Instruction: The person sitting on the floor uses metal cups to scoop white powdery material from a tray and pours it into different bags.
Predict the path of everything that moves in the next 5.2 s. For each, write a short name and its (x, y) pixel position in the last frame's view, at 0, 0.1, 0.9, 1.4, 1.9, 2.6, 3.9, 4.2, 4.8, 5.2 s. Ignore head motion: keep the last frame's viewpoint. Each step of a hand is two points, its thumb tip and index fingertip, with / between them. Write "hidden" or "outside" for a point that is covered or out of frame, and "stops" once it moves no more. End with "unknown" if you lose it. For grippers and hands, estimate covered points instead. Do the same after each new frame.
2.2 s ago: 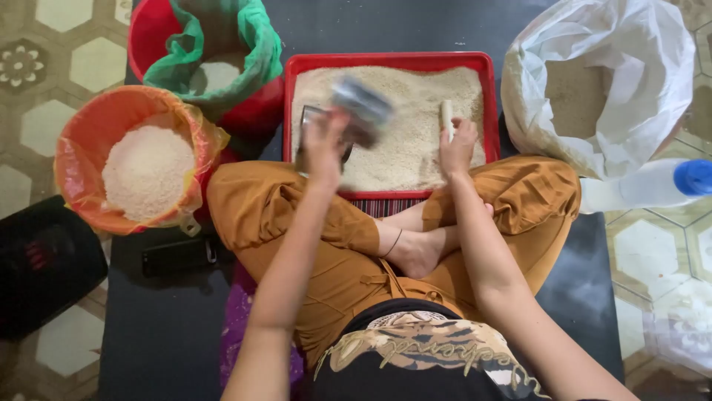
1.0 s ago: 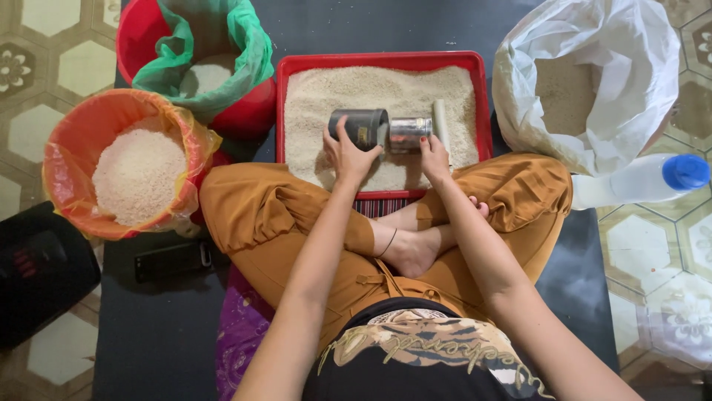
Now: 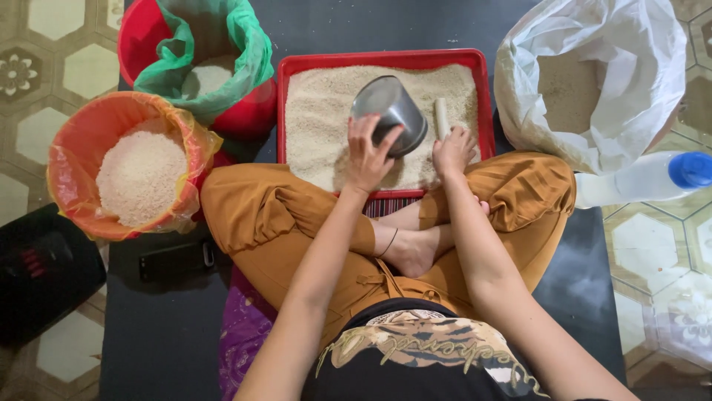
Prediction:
shiny steel cup: hidden hidden (393, 140) (393, 140) (391, 143) (181, 125) (373, 161) (401, 134) (413, 141) (403, 140)
dark metal cup with yellow label: (389, 116) (393, 115) (319, 134) (319, 141) (316, 142) (316, 142) (319, 135) (325, 129) (364, 138) (351, 122)
white leveling stick: (442, 121) (441, 121) (436, 117) (372, 146) (434, 136) (421, 138) (443, 128) stops
left hand: (395, 145)/(403, 124) (395, 148)/(411, 129) (348, 151)/(318, 119) (357, 134)/(344, 120) (386, 169)/(382, 157) (133, 132)/(126, 127) (347, 155)/(320, 122) (357, 150)/(320, 112) (383, 149)/(338, 113) (370, 129)/(315, 114)
right hand: (437, 141)/(452, 129) (433, 145)/(448, 135) (431, 138)/(441, 127) (385, 165)/(385, 149) (434, 157)/(444, 150) (422, 160)/(433, 152) (379, 179)/(374, 176) (397, 158)/(392, 154) (425, 140)/(426, 141) (398, 172)/(400, 160)

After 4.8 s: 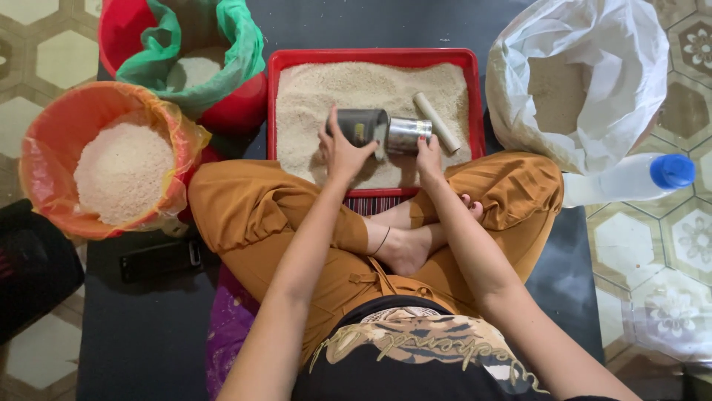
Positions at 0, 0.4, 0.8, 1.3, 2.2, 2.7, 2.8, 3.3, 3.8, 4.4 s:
shiny steel cup: (408, 135) (398, 133) (395, 137) (395, 137) (390, 137) (355, 121) (332, 111) (121, 137) (89, 145) (366, 129)
dark metal cup with yellow label: (359, 129) (348, 113) (378, 110) (344, 91) (312, 123) stops
left hand: (378, 142)/(333, 104) (366, 121)/(310, 104) (389, 147)/(369, 100) (370, 123)/(328, 86) (393, 163)/(387, 140) (365, 120)/(345, 117) (344, 117)/(319, 114) (68, 149)/(90, 121) (51, 157)/(89, 117) (373, 142)/(351, 137)
right hand: (419, 135)/(420, 136) (392, 167)/(394, 153) (419, 128)/(428, 120) (433, 144)/(448, 134) (431, 139)/(440, 127) (428, 155)/(438, 138) (426, 154)/(434, 138) (426, 152)/(433, 136) (424, 151)/(434, 136) (415, 149)/(428, 136)

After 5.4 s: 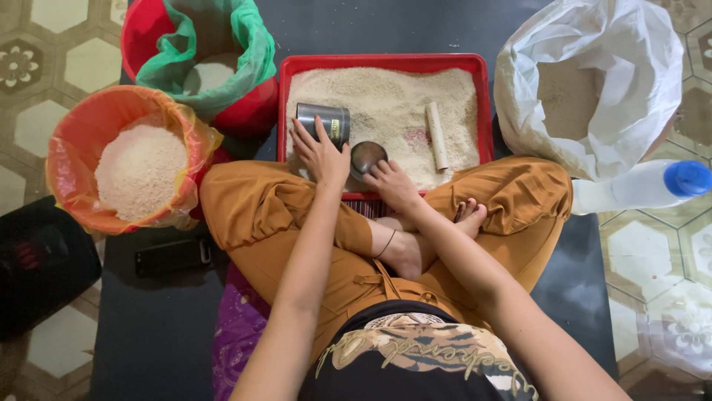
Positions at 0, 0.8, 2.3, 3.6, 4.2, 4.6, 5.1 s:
shiny steel cup: (368, 162) (409, 137) (395, 142) (398, 145) (330, 109) (131, 134) (94, 152)
dark metal cup with yellow label: (323, 126) (358, 136) (354, 109) (325, 130) stops
left hand: (346, 146)/(315, 117) (376, 163)/(352, 120) (374, 143)/(350, 107) (389, 168)/(388, 149) (346, 121)/(312, 114) (96, 166)/(99, 144) (41, 179)/(69, 150)
right hand: (373, 179)/(367, 176) (410, 140)/(412, 145) (428, 152)/(444, 137) (430, 157)/(440, 149) (427, 162)/(437, 150) (430, 160)/(438, 149) (436, 157)/(449, 146)

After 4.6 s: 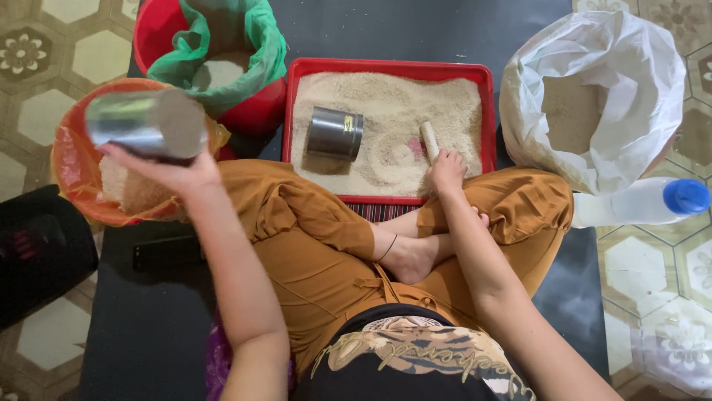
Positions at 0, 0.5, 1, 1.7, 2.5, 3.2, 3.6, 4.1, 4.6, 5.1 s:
shiny steel cup: (147, 125) (110, 141) (376, 120) (391, 149) (451, 84) (409, 124) (415, 125) (415, 121) (401, 134) (401, 134)
dark metal cup with yellow label: (335, 134) (335, 134) (335, 134) (345, 126) (347, 110) (351, 107) (351, 116) (391, 86) (398, 78) (359, 73)
white leveling stick: (431, 144) (444, 140) (445, 132) (448, 133) (448, 133) (448, 133) (448, 133) (448, 133) (436, 138) (426, 142)
left hand: (111, 155)/(113, 134) (57, 164)/(84, 138) (390, 127)/(361, 124) (375, 143)/(361, 121) (373, 139)/(341, 103) (375, 140)/(347, 105) (350, 117)/(313, 114) (401, 118)/(373, 73) (406, 110)/(383, 59) (362, 95)/(328, 45)
right hand: (435, 166)/(443, 155) (441, 163)/(455, 153) (441, 144)/(450, 137) (398, 168)/(403, 163) (453, 81)/(453, 89) (422, 114)/(419, 114) (408, 142)/(410, 141) (402, 152)/(405, 130) (421, 128)/(425, 119) (432, 133)/(435, 129)

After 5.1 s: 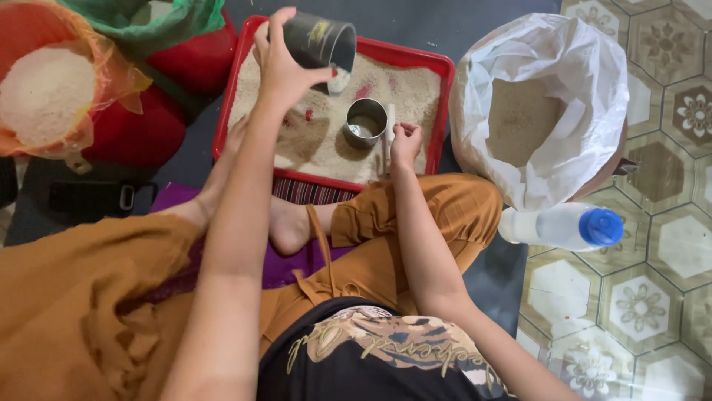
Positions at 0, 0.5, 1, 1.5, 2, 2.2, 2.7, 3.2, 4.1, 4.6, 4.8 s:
shiny steel cup: (365, 123) (365, 123) (365, 123) (371, 133) outside outside (283, 55) (350, 129) stops
dark metal cup with yellow label: (319, 48) (283, 103) (287, 106) (304, 117) (304, 117) (304, 117) (304, 117) (304, 117) (304, 117) (304, 117) (299, 108)
white leveling stick: (389, 136) (389, 129) (356, 129) (422, 140) (421, 146) stops
green plastic bag: (150, 16) (150, 16) (150, 16) (150, 16) (150, 16) (150, 16) (150, 16) (150, 16) outside outside outside
left hand: (328, 74)/(294, 9) (312, 120)/(282, 88) (314, 124)/(285, 90) (369, 156)/(363, 145) outside outside (267, 43)/(260, 39) (313, 83)/(314, 65) outside (269, 22)/(256, 10) (317, 115)/(299, 86)
right hand: (398, 127)/(401, 124) (382, 146)/(395, 143) (369, 154)/(374, 136) (400, 171)/(410, 175) (375, 205)/(391, 203) (361, 203)/(371, 206) (360, 192)/(361, 189) (357, 197)/(358, 191) (356, 188)/(359, 179) (338, 193)/(322, 171) (328, 213)/(322, 176)

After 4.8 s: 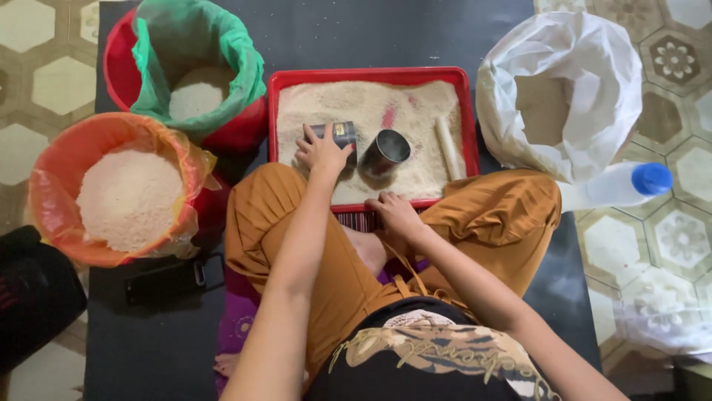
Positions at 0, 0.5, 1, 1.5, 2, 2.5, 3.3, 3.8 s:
shiny steel cup: (384, 154) (384, 154) (384, 154) (384, 154) (384, 154) (384, 154) (415, 141) (396, 140)
dark metal cup with yellow label: (332, 145) (343, 155) (337, 155) (329, 155) (339, 150) (337, 151) (326, 150) (331, 137)
white leveling stick: (448, 149) (448, 149) (448, 149) (448, 149) (448, 149) (440, 136) (447, 146) (447, 146)
left hand: (353, 147)/(331, 125) (355, 162)/(338, 137) (339, 158)/(324, 139) (329, 155)/(311, 136) (345, 153)/(323, 131) (345, 153)/(318, 134) (359, 160)/(315, 130) (348, 144)/(297, 120)
right hand: (380, 235)/(367, 201) (380, 215)/(383, 213) (364, 207)/(367, 205) (371, 206)/(372, 210) (420, 197)/(432, 183) (428, 150)/(429, 154) (422, 143)/(424, 147) (402, 151)/(404, 154)

